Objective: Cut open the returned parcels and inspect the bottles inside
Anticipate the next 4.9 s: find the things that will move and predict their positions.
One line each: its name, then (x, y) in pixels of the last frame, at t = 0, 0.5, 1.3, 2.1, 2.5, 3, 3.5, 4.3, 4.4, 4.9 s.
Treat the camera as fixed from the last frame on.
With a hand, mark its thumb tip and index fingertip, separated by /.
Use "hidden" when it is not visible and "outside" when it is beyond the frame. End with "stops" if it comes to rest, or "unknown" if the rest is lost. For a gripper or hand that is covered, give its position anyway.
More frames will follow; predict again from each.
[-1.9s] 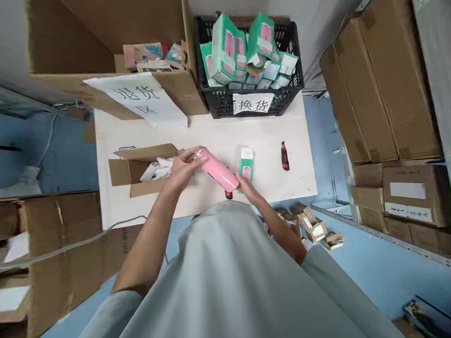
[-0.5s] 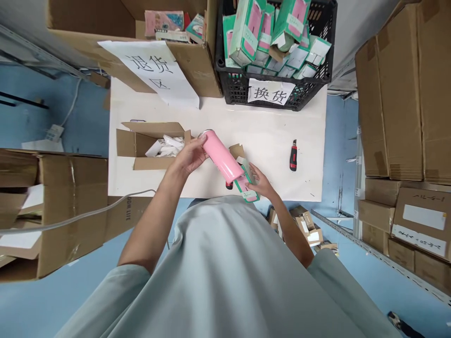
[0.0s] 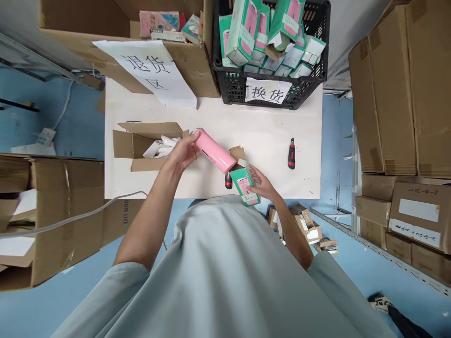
green product box: (245, 184) (240, 182) (225, 180) (224, 177) (225, 178) (220, 185) (220, 185) (221, 188) (223, 186) (227, 150)
left hand: (201, 130)/(200, 134) (213, 129)/(208, 127) (218, 151)/(215, 141) (218, 154)/(214, 162) (207, 150)/(213, 156) (217, 158)/(217, 144) (213, 158)/(219, 155) (223, 164)/(224, 164) (221, 162)/(225, 158) (220, 125)/(216, 128)
right hand: (246, 187)/(248, 164) (242, 189)/(241, 160) (226, 181)/(236, 153) (224, 173)/(228, 156) (226, 171)/(230, 156) (219, 180)/(221, 160) (222, 176)/(230, 155) (224, 178)/(228, 162) (225, 174)/(228, 160) (229, 178)/(245, 155)

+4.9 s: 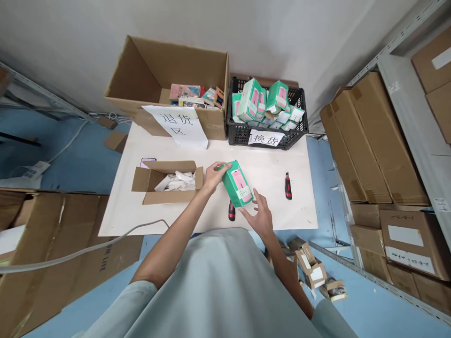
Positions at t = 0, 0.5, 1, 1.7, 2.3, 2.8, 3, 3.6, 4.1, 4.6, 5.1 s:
green product box: (237, 183) (245, 168) (290, 108) (295, 103) (295, 103) (295, 103) (295, 103) (295, 103) (295, 103) hidden hidden
open carton with white packing paper: (169, 181) (169, 181) (169, 181) (169, 181) (169, 181) (172, 185) (173, 188) (203, 220) (289, 292) outside hidden
left hand: (234, 163)/(228, 165) (246, 145)/(239, 146) (291, 124)/(285, 116) (238, 149)/(234, 147) (125, 183)/(125, 181) (150, 184)/(151, 179) (148, 185)/(153, 181) (183, 207)/(190, 198) (283, 271)/(284, 256) (294, 313)/(295, 304) (259, 255)/(259, 249)
right hand: (240, 207)/(253, 187) (255, 184)/(255, 178) (299, 123)/(294, 122) (285, 126)/(286, 120) (207, 185)/(208, 185) (187, 186)/(199, 184) (191, 191)/(198, 190) (220, 237)/(227, 232) (305, 336)/(300, 321) outside (284, 272)/(279, 264)

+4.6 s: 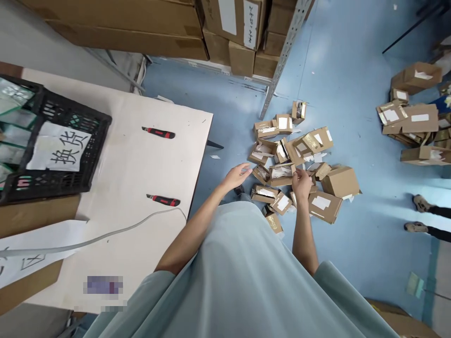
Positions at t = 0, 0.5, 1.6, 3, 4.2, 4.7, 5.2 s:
left hand: (252, 170)/(252, 166) (193, 193)/(195, 189) outside unknown
right hand: (295, 172)/(294, 169) (213, 173)/(215, 172) outside outside outside outside outside

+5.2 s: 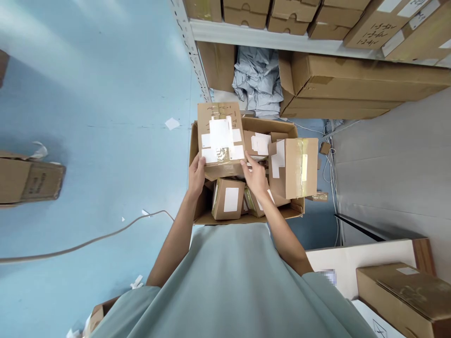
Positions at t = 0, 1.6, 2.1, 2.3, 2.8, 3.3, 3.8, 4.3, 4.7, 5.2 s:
large parcel with yellow tape and two labels: (295, 168) (274, 141) (273, 137) stops
small parcel with yellow tape: (228, 199) (228, 199) (231, 198) (230, 198) (234, 194) (224, 198) (215, 210) stops
left hand: (203, 155)/(206, 151) (251, 180)/(253, 173) (223, 200)/(218, 191) (225, 197)/(221, 190) (223, 190)/(221, 188) (218, 194)/(212, 184) (253, 197)/(253, 183) (245, 198)/(242, 189) (256, 197)/(249, 192) (250, 195)/(247, 195)
right hand: (242, 159)/(243, 150) (264, 155)/(266, 143) (242, 204)/(243, 199) (238, 201)/(239, 196) (252, 194)/(250, 201) (244, 199)/(243, 197) (260, 202)/(272, 195) (266, 200)/(268, 197) (270, 202)/(274, 198) (271, 202)/(272, 203)

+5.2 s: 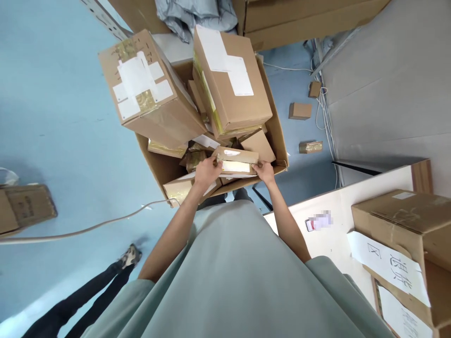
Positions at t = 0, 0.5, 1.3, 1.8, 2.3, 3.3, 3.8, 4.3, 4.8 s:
small flat parcel with shiny tape: (236, 162) (250, 185) (293, 255) (303, 262) stops
small parcel with yellow tape: (183, 189) (183, 189) (183, 189) (183, 189) (183, 189) (291, 219) (341, 301) (323, 291) (323, 291)
left hand: (221, 162)/(218, 163) (228, 182)/(230, 181) (277, 258)/(267, 261) (288, 273)/(280, 274) (226, 203)/(220, 189) (271, 246)/(273, 214) (313, 305)/(325, 290) (305, 273)/(308, 262) (247, 201)/(250, 195)
right hand: (251, 164)/(252, 165) (274, 191)/(273, 189) (314, 258)/(308, 250) (319, 262)/(323, 252) (256, 216)/(256, 209) (296, 248)/(305, 235) (333, 327)/(339, 317) (316, 295)/(313, 284) (276, 216)/(277, 207)

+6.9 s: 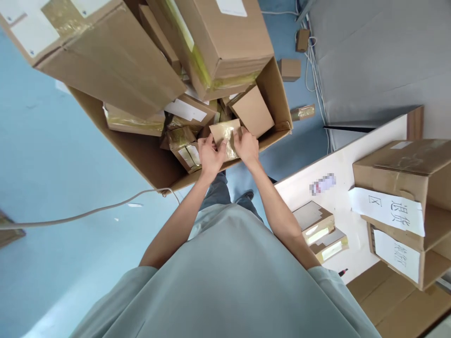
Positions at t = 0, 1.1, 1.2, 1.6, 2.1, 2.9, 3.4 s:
small flat parcel with shiny tape: (314, 222) (314, 222) (314, 222) (313, 223) (306, 215) (341, 215) (340, 213)
small parcel with yellow tape: (330, 246) (330, 246) (330, 246) (330, 246) (328, 236) (358, 239) (357, 236)
small parcel with yellow tape: (226, 139) (360, 274) (354, 267) (327, 252) (326, 247) (353, 247) (353, 244)
right hand: (235, 131)/(237, 131) (354, 296)/(350, 287) (344, 289)/(340, 281) (335, 279)/(322, 263) (329, 260)/(321, 254) (355, 257)/(348, 253) (356, 253)/(349, 251)

